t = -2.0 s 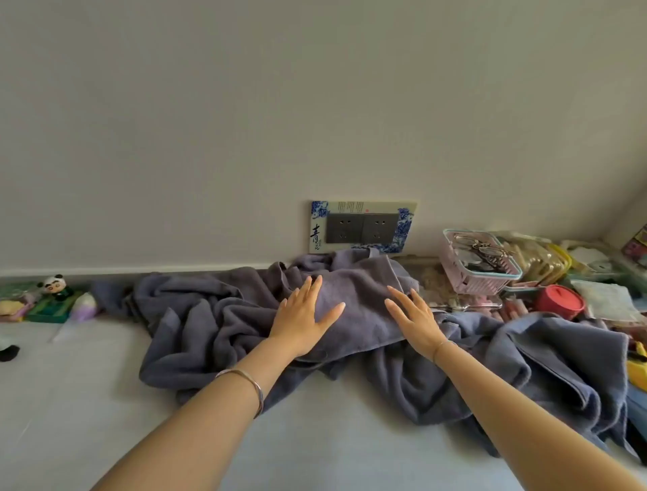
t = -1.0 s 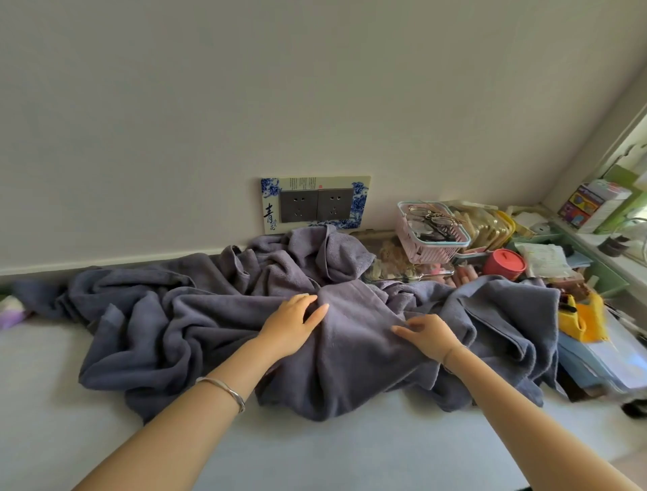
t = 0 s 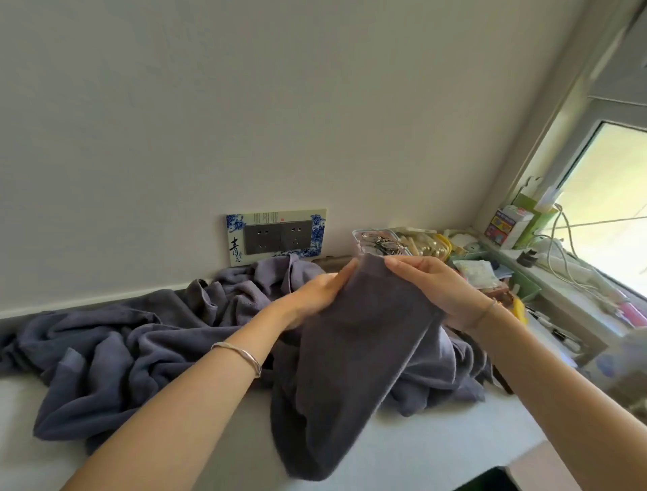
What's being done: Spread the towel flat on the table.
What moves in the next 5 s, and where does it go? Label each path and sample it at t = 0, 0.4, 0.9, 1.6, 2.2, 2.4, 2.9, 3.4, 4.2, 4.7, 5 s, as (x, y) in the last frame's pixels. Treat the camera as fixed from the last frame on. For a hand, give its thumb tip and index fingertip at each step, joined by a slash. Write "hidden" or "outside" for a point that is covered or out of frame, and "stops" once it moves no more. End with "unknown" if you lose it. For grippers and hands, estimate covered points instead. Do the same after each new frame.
grey-purple towel: (293, 364) (369, 347) (368, 375) (332, 371) (331, 374) (313, 383) (256, 436) (230, 446) (127, 461) outside outside
left hand: (356, 262)/(363, 287) (460, 171)/(430, 191) (407, 284)/(399, 281) (305, 347)/(286, 323) (211, 417)/(193, 421) (187, 447)/(171, 461) (65, 454)/(47, 439) (15, 438)/outside outside/(66, 361) outside outside
right hand: (388, 261)/(368, 267) (545, 215)/(512, 220) (511, 314)/(506, 313) (400, 330)/(396, 314) (248, 427)/(237, 408) (219, 443)/(216, 418) (165, 478)/(178, 486) (128, 453)/(144, 471) (22, 351)/(17, 357) outside outside

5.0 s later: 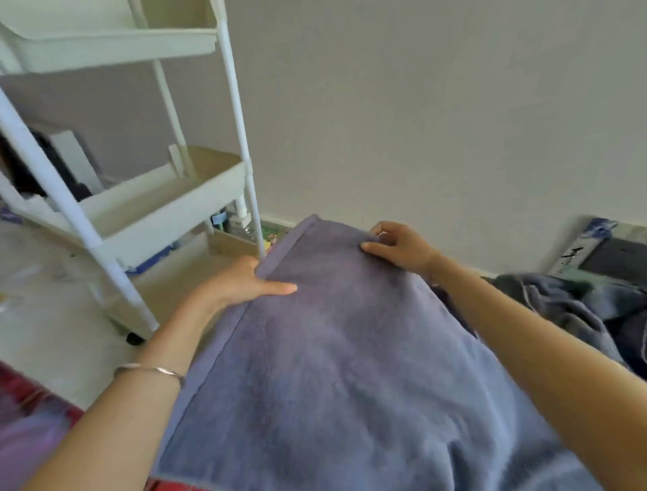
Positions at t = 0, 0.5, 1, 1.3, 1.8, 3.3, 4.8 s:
grey-purple towel: (414, 395) (438, 418) (437, 422) (471, 439) (481, 456) outside outside
left hand: (303, 288)/(283, 282) (346, 348)/(339, 324) (334, 334)/(325, 308) (397, 397)/(392, 369) outside/(471, 448) outside (599, 338)/(582, 342)
right hand: (364, 247)/(370, 246) (373, 366)/(376, 338) (357, 354)/(360, 327) (419, 402)/(417, 376) outside/(524, 459) outside outside

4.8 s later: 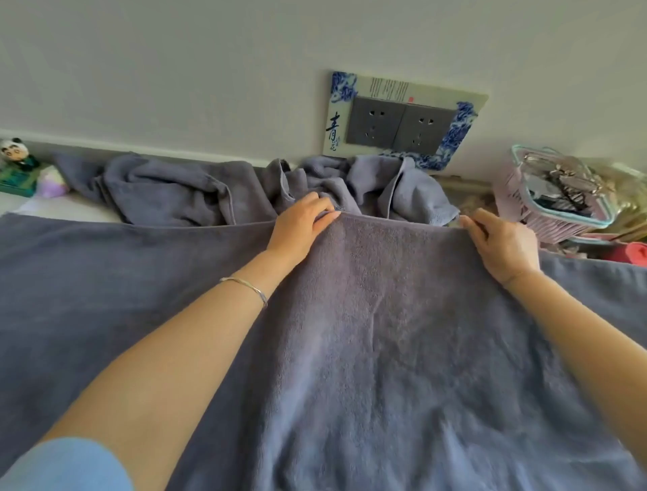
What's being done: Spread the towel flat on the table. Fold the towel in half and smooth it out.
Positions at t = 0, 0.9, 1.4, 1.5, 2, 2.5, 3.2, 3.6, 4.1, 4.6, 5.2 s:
grey-purple towel: (354, 344) (271, 365) (253, 380) (250, 385) (296, 391) (369, 413) (322, 375) (221, 347) (220, 349) (216, 349) (210, 346)
left hand: (336, 210)/(327, 217) (187, 352)/(170, 314) (211, 387)/(213, 338) (214, 389)/(208, 336) (479, 436)/(455, 361) (511, 417)/(499, 369) (359, 352)/(352, 317) (128, 359)/(146, 350) (174, 359)/(172, 340) (171, 363)/(183, 341) (103, 376)/(103, 354)
right hand: (465, 217)/(478, 228) (332, 398)/(345, 358) (351, 437)/(371, 389) (354, 446)/(367, 394) outside outside (475, 301)/(454, 244) (261, 338)/(260, 317) (390, 360)/(410, 355) (241, 396)/(255, 381) (175, 335)/(169, 336)

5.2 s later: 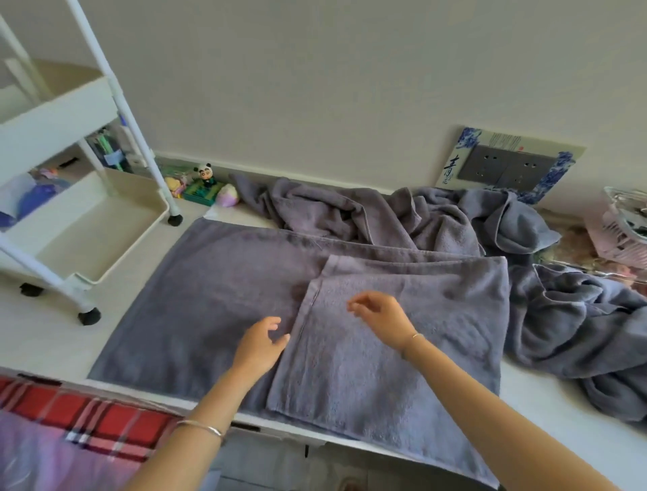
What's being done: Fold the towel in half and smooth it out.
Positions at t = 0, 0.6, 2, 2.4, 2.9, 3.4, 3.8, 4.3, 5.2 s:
grey-purple towel: (329, 334) (324, 342) (330, 326) (291, 317) (291, 314) (298, 320) (318, 320) (312, 322) (307, 318)
left hand: (288, 336)/(280, 322) (296, 333)/(289, 341) (276, 295)/(278, 319) (138, 288)/(154, 298) (122, 311)/(127, 315) (196, 316)/(189, 295) (189, 285)/(183, 281) (186, 281)/(174, 277) (162, 325)/(149, 318)
right hand: (354, 305)/(348, 306) (342, 262)/(348, 264) (341, 195)/(343, 209) (209, 170)/(224, 188) (193, 210)/(198, 212) (230, 254)/(242, 235) (234, 247)/(245, 235) (219, 238)/(228, 237) (204, 286)/(207, 275)

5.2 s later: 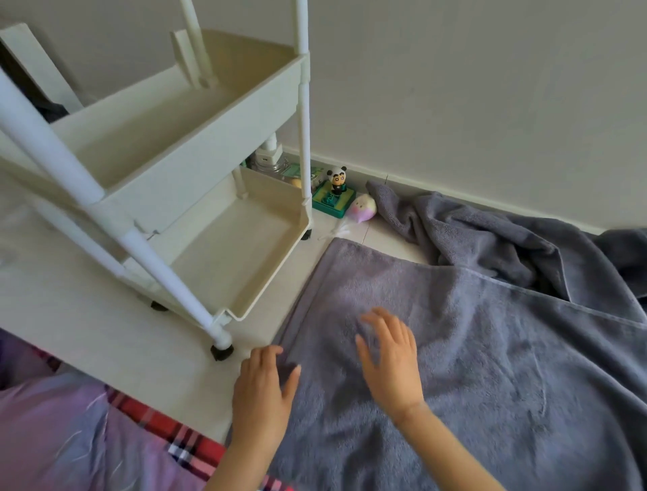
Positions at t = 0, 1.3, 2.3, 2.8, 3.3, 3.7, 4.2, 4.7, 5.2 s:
grey-purple towel: (445, 375) (436, 415) (479, 437) (496, 474) (490, 447) (511, 455) (516, 470) (484, 462) (470, 443)
left hand: (300, 372)/(285, 359) (413, 459)/(402, 391) outside outside (479, 481)/(456, 431) outside/(466, 436) (316, 430)/(289, 399) (285, 395)/(278, 395) (300, 378)/(277, 370)
right hand: (360, 336)/(361, 320) (496, 448)/(498, 419) outside outside outside outside/(564, 460) outside/(462, 441) outside/(436, 426) (499, 470)/(505, 435)

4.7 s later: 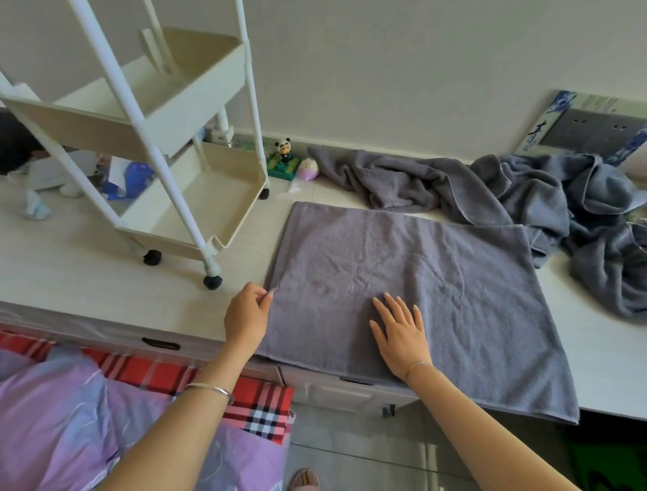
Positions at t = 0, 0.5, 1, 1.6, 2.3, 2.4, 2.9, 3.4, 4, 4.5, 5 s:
grey-purple towel: (404, 299) (398, 296) (400, 296) (397, 297) (390, 290) (390, 294) (389, 299) (387, 292) (378, 292) (382, 297) (370, 286)
left hand: (268, 292)/(263, 296) (278, 285)/(259, 286) (283, 274)/(275, 286) (264, 274)/(257, 289) (302, 290)/(289, 268) (318, 285)/(300, 263) (357, 258)/(348, 236) (433, 249)/(424, 230) (450, 313)/(444, 294) (453, 340)/(443, 318) (340, 259)/(341, 251)
right hand: (376, 321)/(376, 295) (417, 308)/(420, 290) (422, 316)/(427, 297) (418, 316)/(425, 295) (486, 335)/(500, 315) (480, 324)/(492, 306) (467, 284)/(474, 267) (475, 252)/(470, 237) (508, 326)/(505, 305) (541, 356)/(548, 354) (403, 258)/(391, 250)

